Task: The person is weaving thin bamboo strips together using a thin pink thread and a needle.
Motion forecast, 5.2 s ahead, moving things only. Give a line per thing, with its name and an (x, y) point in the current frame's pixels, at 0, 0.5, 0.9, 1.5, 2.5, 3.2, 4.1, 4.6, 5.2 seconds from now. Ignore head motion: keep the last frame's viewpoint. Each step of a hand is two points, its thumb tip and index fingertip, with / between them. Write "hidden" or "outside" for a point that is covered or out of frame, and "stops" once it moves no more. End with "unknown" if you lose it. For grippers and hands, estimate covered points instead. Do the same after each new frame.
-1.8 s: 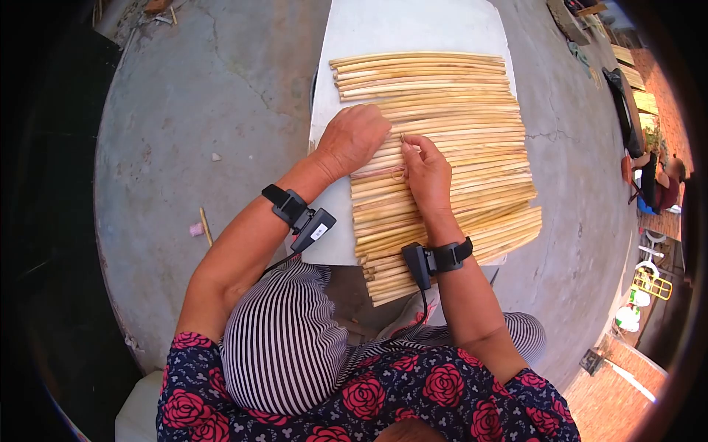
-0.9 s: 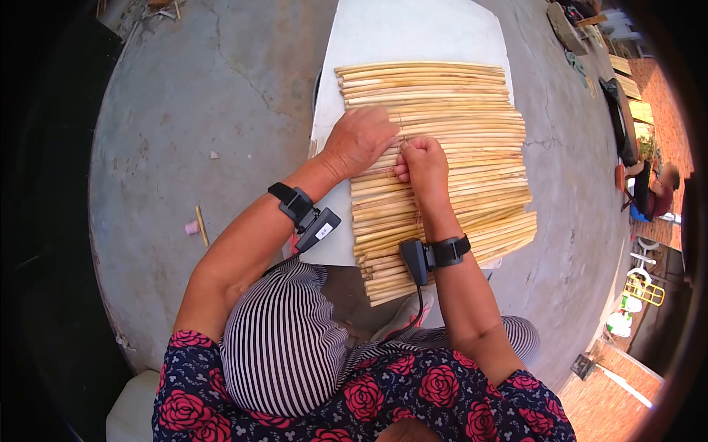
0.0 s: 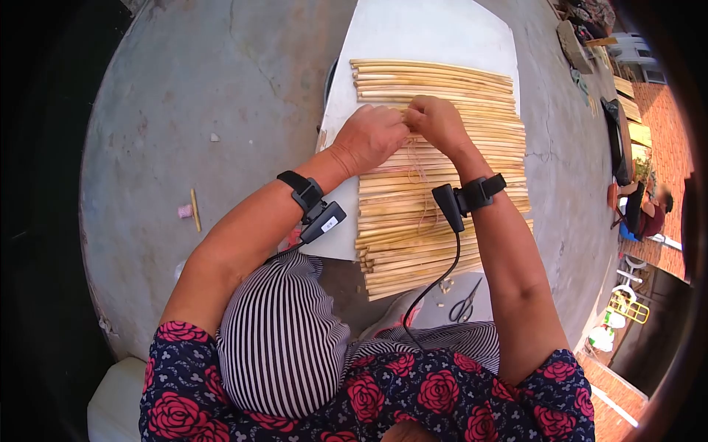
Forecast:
needle with pink thread: (407, 119) (418, 29) (488, 15) hidden (511, 168) (422, 161) stops
left hand: (402, 140)/(400, 135) (399, 142)/(405, 136) (397, 140)/(408, 135) (395, 141)/(406, 135) (395, 137)/(393, 137) (390, 128)/(391, 125) (383, 132)/(385, 132) (376, 132)/(378, 132) (377, 132)/(377, 134)
right hand: (408, 113)/(411, 117) (417, 24)/(415, 37) outside unknown

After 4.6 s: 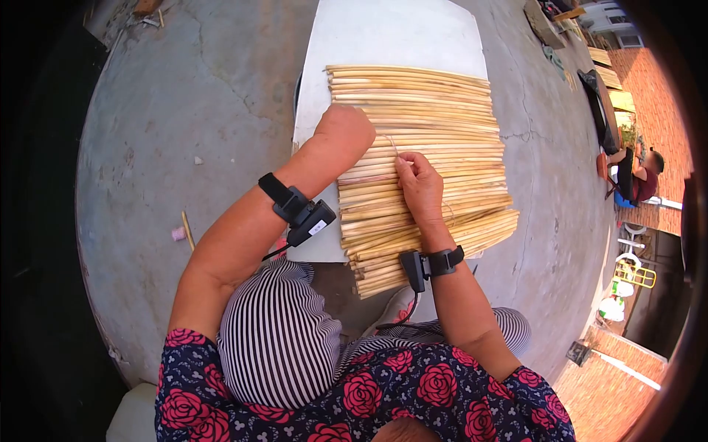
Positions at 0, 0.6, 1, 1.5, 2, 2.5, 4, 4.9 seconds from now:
needle with pink thread: (398, 156) (397, 155) (397, 154) (397, 152) (391, 143) stops
left hand: (348, 136)/(350, 136) (349, 137)/(349, 138) (352, 133)/(352, 134) (357, 134)/(358, 130) (364, 134)/(360, 129) (364, 134)/(359, 131) (364, 137)/(362, 133) (364, 137)/(367, 135)
right hand: (398, 160)/(399, 161) (398, 160)/(399, 160) (398, 160)/(399, 160) (399, 159)/(399, 157) (396, 155)/(395, 149) stops

